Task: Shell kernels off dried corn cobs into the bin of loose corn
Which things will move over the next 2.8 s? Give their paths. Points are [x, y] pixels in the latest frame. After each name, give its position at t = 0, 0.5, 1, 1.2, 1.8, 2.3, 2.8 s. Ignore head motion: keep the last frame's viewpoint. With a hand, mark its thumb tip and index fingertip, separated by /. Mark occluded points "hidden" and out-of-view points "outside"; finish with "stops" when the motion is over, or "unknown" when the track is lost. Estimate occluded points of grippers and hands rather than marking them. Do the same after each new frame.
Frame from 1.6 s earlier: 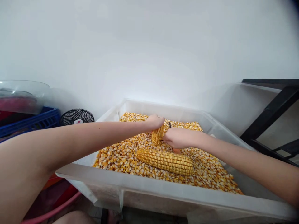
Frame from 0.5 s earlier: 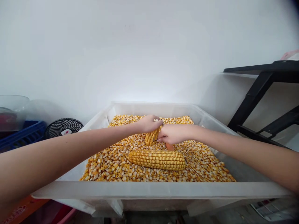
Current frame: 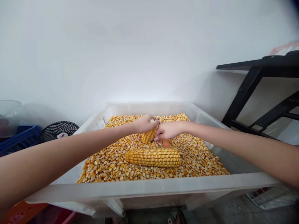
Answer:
short dried corn cob: [149, 133] [148, 132] [149, 133] [151, 135] [141, 136] [147, 124] [146, 133]
left hand: [160, 122]/[158, 127] [158, 119]/[154, 126] [159, 121]/[154, 127] [162, 126]/[157, 132] [146, 141]/[142, 134] [155, 115]/[157, 122] [157, 119]/[158, 124]
right hand: [158, 140]/[159, 144] [156, 140]/[162, 143] [155, 141]/[157, 145] [159, 145]/[161, 148] [162, 141]/[164, 145] [165, 126]/[168, 130] [158, 137]/[159, 140]

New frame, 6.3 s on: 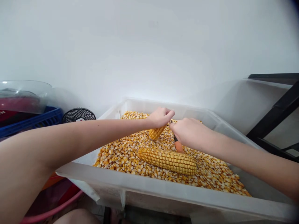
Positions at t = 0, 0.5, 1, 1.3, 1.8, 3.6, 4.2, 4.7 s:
short dried corn cob: [157, 129] [158, 132] [159, 131] [157, 130] [160, 135] [157, 129] [159, 132] [159, 130]
left hand: [174, 111]/[169, 122] [176, 114]/[171, 126] [175, 114]/[171, 125] [170, 111]/[169, 123] [180, 120]/[173, 132] [164, 109]/[167, 120] [174, 116]/[173, 127] [173, 113]/[171, 127]

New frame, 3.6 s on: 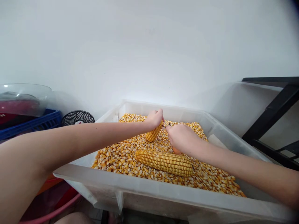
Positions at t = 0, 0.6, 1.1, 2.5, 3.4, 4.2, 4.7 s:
left hand: [161, 112]/[164, 122] [170, 118]/[170, 129] [170, 116]/[168, 129] [166, 113]/[166, 123] [170, 117]/[169, 129] [168, 115]/[168, 128] [164, 114]/[164, 124]
right hand: [172, 137]/[171, 137] [173, 133]/[178, 140] [172, 135]/[178, 141] [171, 128]/[176, 134] [171, 131]/[172, 134] [172, 131]/[179, 136] [170, 134]/[170, 134]

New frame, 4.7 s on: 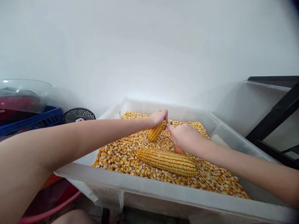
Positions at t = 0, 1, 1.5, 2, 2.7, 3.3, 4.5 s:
short dried corn cob: [157, 130] [159, 133] [159, 133] [160, 135] [159, 132] [158, 130] [159, 137]
green-handled screwdriver: [168, 127] [182, 128] [182, 127] [181, 129] [178, 126] [173, 126] hidden
left hand: [166, 112]/[167, 122] [175, 119]/[173, 130] [175, 119]/[171, 128] [178, 123]/[176, 135] [179, 122]/[172, 130] [171, 119]/[167, 125] [179, 128]/[172, 135]
right hand: [173, 133]/[172, 133] [179, 131]/[187, 137] [179, 129]/[185, 135] [179, 132]/[185, 139] [178, 127]/[184, 135] [175, 127]/[182, 134] [181, 137]/[188, 142]

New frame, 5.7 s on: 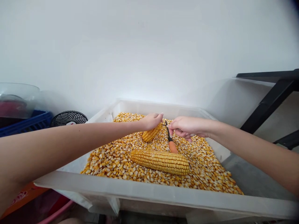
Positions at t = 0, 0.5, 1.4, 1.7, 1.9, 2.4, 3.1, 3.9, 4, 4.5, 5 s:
green-handled screwdriver: [168, 127] [169, 127] [174, 129] [176, 129] [176, 129] [174, 129] [170, 128] hidden hidden hidden hidden
left hand: [164, 113]/[161, 124] [164, 114]/[162, 124] [163, 114]/[162, 124] [165, 115]/[162, 125] [164, 114]/[162, 124] [164, 115]/[162, 125] [169, 123]/[162, 128] [168, 134]/[162, 128] [165, 136]/[162, 126] [159, 124]/[156, 122] [157, 123]/[158, 121]
right hand: [169, 128]/[172, 135] [167, 130]/[170, 135] [168, 129]/[172, 134] [168, 129]/[172, 134] [168, 128]/[173, 134] [168, 130]/[172, 136] [169, 130]/[176, 135] [173, 138]/[177, 143] [172, 136]/[177, 142] [168, 134]/[175, 140] [167, 135]/[175, 140]

